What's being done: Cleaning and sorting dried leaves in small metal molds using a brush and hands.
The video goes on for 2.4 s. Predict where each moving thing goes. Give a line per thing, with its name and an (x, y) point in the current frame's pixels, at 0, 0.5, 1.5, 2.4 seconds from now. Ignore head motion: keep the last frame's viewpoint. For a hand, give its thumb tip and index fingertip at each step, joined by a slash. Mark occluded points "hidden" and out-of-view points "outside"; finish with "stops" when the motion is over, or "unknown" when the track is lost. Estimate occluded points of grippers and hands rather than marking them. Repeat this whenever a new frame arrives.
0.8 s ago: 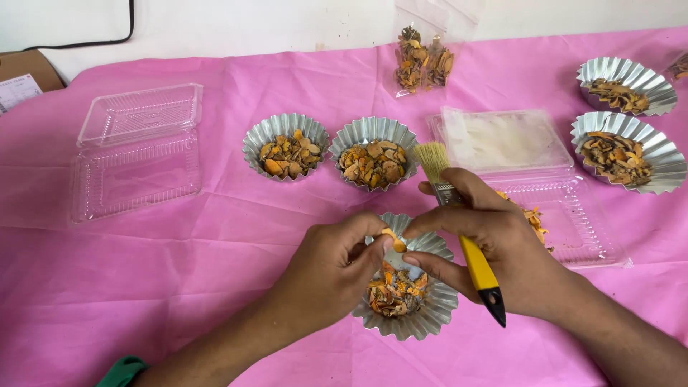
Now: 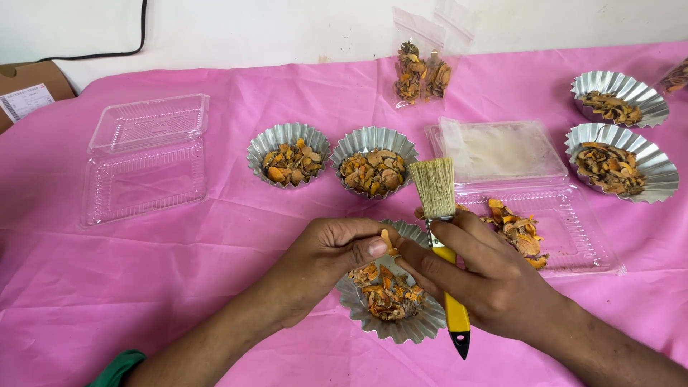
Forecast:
yellow-handled paintbrush: (446, 258) (445, 262) (448, 270) (548, 277)
right hand: (416, 267)/(404, 240) (416, 254)/(418, 264) (416, 269)/(402, 247) (529, 250)/(504, 224)

